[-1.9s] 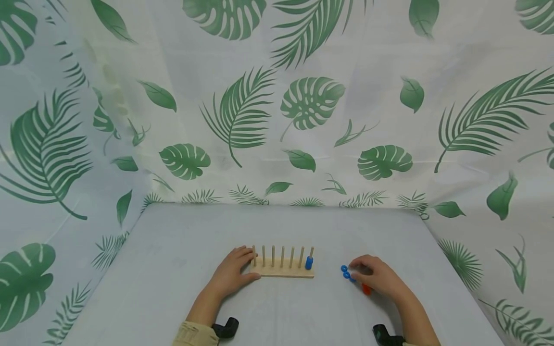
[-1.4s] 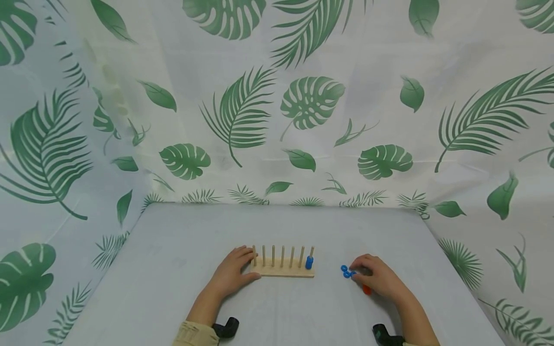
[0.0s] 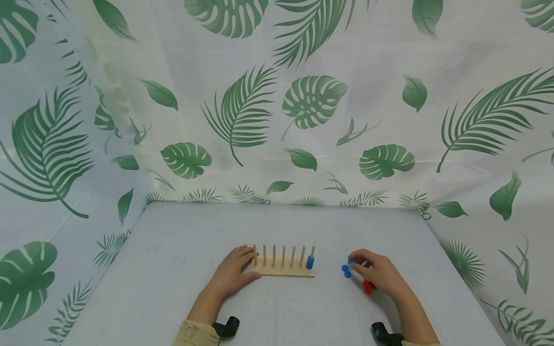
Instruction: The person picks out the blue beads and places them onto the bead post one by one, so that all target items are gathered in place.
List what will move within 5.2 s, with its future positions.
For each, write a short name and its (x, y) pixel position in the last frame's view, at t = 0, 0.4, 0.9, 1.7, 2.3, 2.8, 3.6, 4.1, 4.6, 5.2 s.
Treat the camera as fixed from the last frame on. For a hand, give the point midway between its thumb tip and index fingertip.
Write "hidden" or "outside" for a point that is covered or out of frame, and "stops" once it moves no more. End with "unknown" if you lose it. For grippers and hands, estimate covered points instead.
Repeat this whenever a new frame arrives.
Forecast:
blue bead: (351, 261) (343, 257) (328, 249) (313, 249) (310, 256) stops
right hand: (357, 261) (350, 257) (335, 249) (320, 250) (319, 255) (324, 255) (353, 258) (352, 262) stops

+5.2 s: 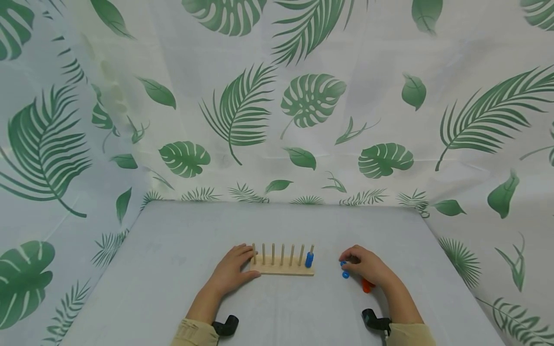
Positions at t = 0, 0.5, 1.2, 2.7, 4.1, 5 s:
blue bead: (343, 263) (344, 259) (330, 246) (312, 245) (311, 252) (311, 252)
right hand: (350, 262) (350, 259) (336, 246) (318, 246) (351, 264) (351, 269)

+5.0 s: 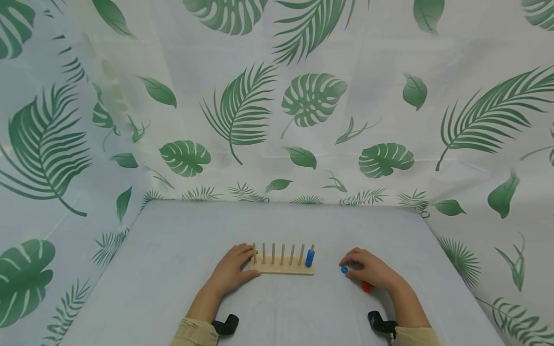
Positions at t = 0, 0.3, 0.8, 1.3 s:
blue bead: (345, 269) (344, 269) (340, 260) (324, 244)
right hand: (351, 268) (351, 268) (347, 259) (332, 245)

